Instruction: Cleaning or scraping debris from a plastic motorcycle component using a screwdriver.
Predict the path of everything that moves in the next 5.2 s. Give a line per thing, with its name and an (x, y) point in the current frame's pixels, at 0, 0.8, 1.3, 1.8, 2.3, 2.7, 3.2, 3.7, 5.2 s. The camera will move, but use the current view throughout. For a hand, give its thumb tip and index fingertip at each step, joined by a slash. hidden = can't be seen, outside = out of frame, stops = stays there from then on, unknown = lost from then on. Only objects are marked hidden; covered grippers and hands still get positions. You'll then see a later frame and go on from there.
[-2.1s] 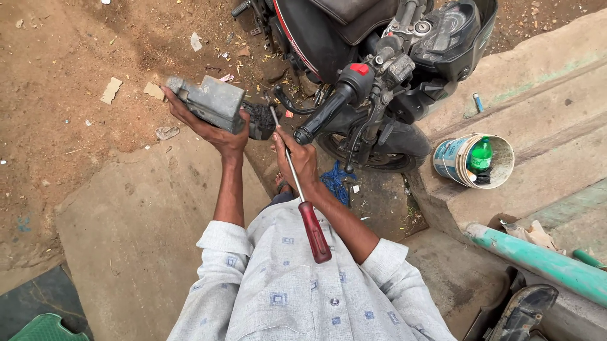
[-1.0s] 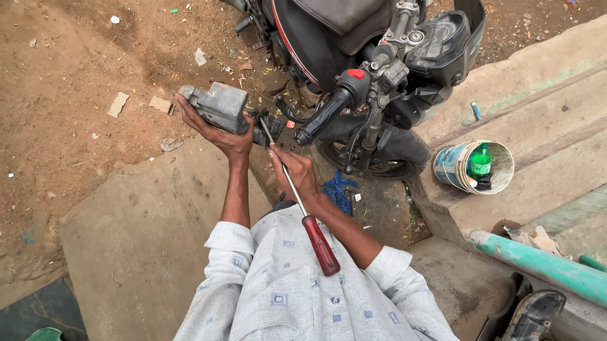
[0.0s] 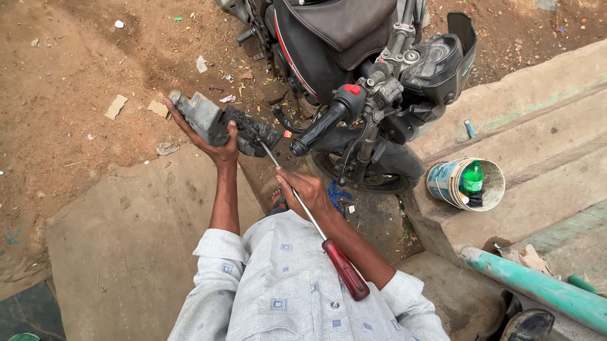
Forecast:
greasy grey-black plastic sprocket cover: (216, 121) (230, 130) (228, 122) (224, 117) (233, 118) (228, 115) (215, 111) (217, 109) (203, 103)
long red-handled screwdriver: (315, 225) (326, 208) (325, 211) (319, 217) (299, 212) (307, 209) (322, 208) (300, 198) (315, 188)
left hand: (233, 121)/(170, 106) (248, 134)/(194, 101) (245, 127)/(189, 92) (240, 119)/(178, 93) (251, 121)/(192, 91) (246, 118)/(189, 89) (232, 114)/(170, 91) (235, 112)/(171, 89) (222, 105)/(154, 82)
right hand: (279, 173)/(277, 164) (285, 165)/(282, 158) (278, 169)/(276, 163) (276, 170)/(274, 167) (270, 165)/(269, 160) (274, 160)/(276, 156) (279, 163)/(276, 162) (273, 153)/(272, 148) (277, 158)/(271, 154)

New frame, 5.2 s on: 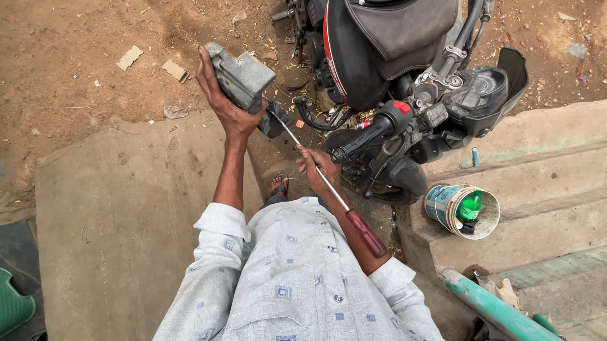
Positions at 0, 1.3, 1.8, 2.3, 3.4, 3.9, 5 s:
greasy grey-black plastic sprocket cover: (247, 85) (246, 183) (256, 222) (323, 262) (370, 266) (376, 257) (361, 259)
long red-handled screwdriver: (334, 191) hidden hidden (347, 167) (406, 170) (414, 177) (411, 181)
left hand: (264, 91)/(204, 54) (280, 176)/(212, 200) (284, 205)/(228, 241) (346, 233)/(295, 300) (396, 241)/(338, 302) (396, 235)/(341, 294) (372, 228)/(344, 304)

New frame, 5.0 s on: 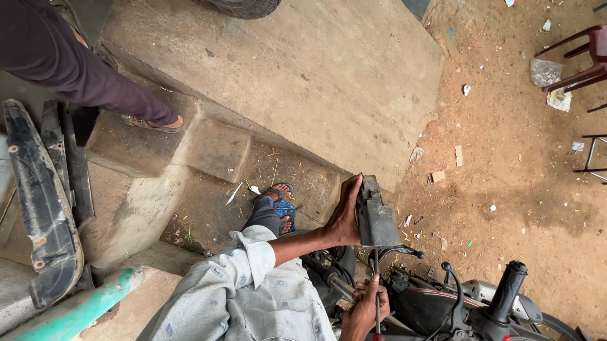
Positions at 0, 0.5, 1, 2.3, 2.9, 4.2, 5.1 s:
greasy grey-black plastic sprocket cover: (376, 220) (377, 229) (373, 232) (365, 268) (363, 296) (350, 322) (342, 321)
long red-handled screwdriver: (377, 303) (380, 310) (391, 301) (391, 310) (387, 335) outside outside
left hand: (382, 246)/(358, 181) (378, 253)/(360, 189) (374, 252)/(358, 190) (356, 283)/(360, 226) (352, 301)/(357, 249) (341, 339)/(343, 280) (337, 340)/(334, 277)
right hand: (378, 277)/(368, 283) (379, 286)/(370, 296) (388, 290)/(379, 296) (392, 304)/(379, 298) (380, 329)/(368, 333) outside outside

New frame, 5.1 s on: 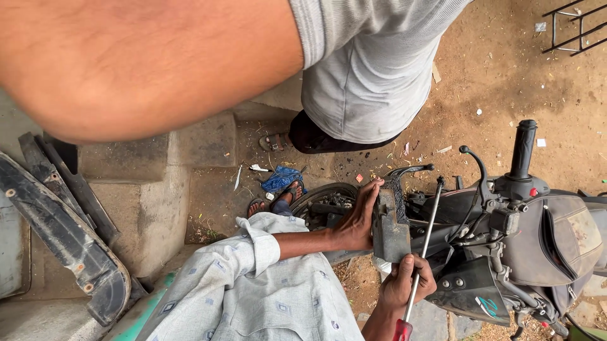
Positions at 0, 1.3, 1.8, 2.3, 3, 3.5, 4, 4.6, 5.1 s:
greasy grey-black plastic sprocket cover: (391, 225) (383, 220) (382, 216) (365, 199) (359, 161) (377, 138) (383, 124) (402, 102) (423, 85)
long red-handled screwdriver: (421, 263) (411, 261) (410, 261) (392, 257) (400, 236) (423, 200) (405, 222) (376, 190) (371, 186)
left hand: (390, 246)/(373, 187) (383, 246)/(366, 183) (380, 239)/(364, 179) (367, 236)/(346, 159) (362, 189)/(332, 125) (375, 164)/(349, 100) (385, 150)/(371, 85) (400, 116)/(403, 60) (415, 99)/(432, 47)
right hand: (409, 256)/(402, 259) (401, 254)/(395, 256) (398, 250)/(393, 251) (386, 228)/(380, 232) (377, 221)/(391, 210) (408, 208)/(426, 184) (403, 227)/(405, 197) (373, 184)/(389, 167) (365, 181)/(379, 165)

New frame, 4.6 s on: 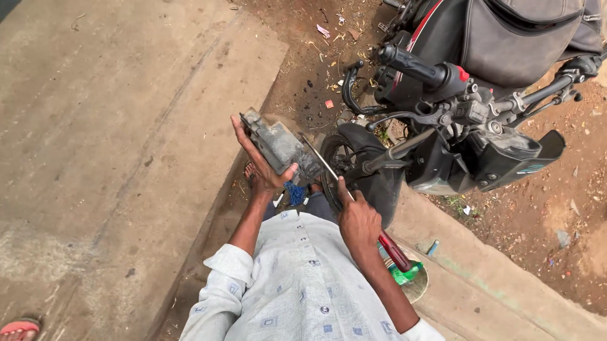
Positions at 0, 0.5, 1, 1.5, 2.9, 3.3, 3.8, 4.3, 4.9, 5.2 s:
greasy grey-black plastic sprocket cover: (279, 148) (269, 122) (279, 110) (274, 106) (276, 105) (276, 100) (256, 106) (258, 106) (276, 108) (274, 96)
long red-handled screwdriver: (357, 207) (352, 235) (381, 207) (369, 204) (371, 223) (359, 213) (372, 183) (361, 205) stops
left hand: (294, 161)/(229, 121) (283, 144)/(226, 82) (298, 139)/(234, 72) (299, 130)/(228, 68) (292, 127)/(220, 60) (295, 121)/(223, 57) (275, 138)/(196, 59) (284, 145)/(195, 64) (306, 134)/(217, 57) (299, 119)/(214, 53)
right hand: (348, 204)/(340, 174) (344, 237)/(335, 207) (377, 212)/(371, 183) (360, 206)/(353, 177) (362, 220)/(358, 196) (356, 214)/(351, 193) (367, 177)/(377, 157) (344, 191)/(346, 170) (345, 191)/(338, 164) (347, 177)/(346, 153)

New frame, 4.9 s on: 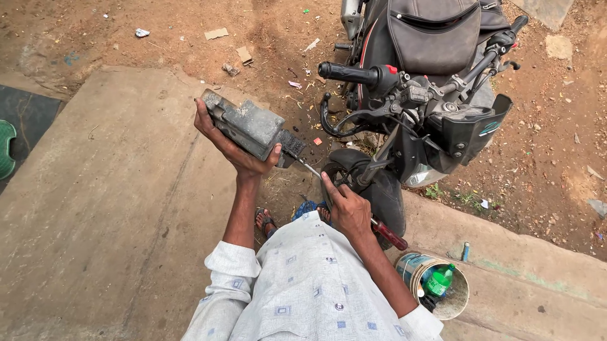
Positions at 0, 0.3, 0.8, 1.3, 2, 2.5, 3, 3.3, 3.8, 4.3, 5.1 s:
greasy grey-black plastic sprocket cover: (250, 129) (248, 122) (229, 141) (164, 166) (161, 162) (162, 151) (169, 140) (176, 132) (189, 124) (193, 104) (209, 94)
long red-handled screwdriver: (351, 204) (354, 204) (316, 164) (254, 176) (260, 181) (309, 214) (331, 197) (324, 174) (321, 183) (325, 184) (330, 145)
left hand: (279, 143)/(199, 104) (271, 134)/(197, 103) (231, 158)/(174, 125) (127, 176)/(119, 144) (180, 171)/(137, 155) (185, 155)/(93, 138) (194, 140)/(107, 143) (199, 136)/(118, 132) (202, 117)/(129, 113) (232, 110)/(136, 103) (240, 97)/(145, 85)
right hand: (339, 197)/(323, 173) (338, 186)/(329, 163) (305, 173)/(319, 155) (237, 172)/(248, 167) (247, 180)/(256, 165) (284, 202)/(278, 182) (285, 190)/(282, 177) (288, 157)/(289, 146) (280, 162)/(282, 157) (274, 149)/(278, 151) (308, 114)/(310, 106)

